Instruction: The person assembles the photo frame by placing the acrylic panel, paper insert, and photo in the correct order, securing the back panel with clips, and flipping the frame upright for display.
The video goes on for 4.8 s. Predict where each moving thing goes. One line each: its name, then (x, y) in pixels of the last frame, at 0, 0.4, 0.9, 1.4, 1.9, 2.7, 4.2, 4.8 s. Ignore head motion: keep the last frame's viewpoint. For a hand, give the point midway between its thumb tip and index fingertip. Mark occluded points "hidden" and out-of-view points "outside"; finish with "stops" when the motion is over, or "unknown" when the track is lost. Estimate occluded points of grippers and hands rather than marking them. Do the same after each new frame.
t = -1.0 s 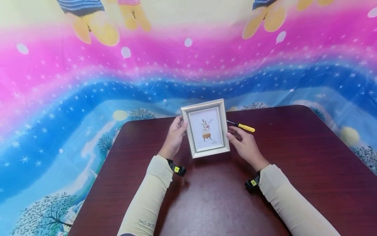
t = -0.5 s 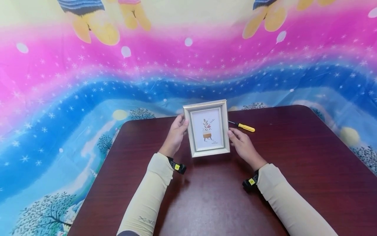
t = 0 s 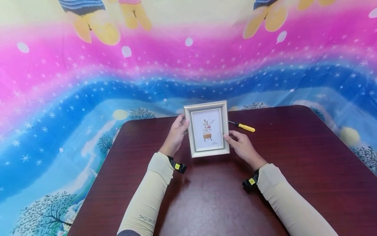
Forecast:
left hand: (191, 115) (190, 115) (192, 117) (192, 118) (193, 126) (192, 126) (192, 118) (192, 118)

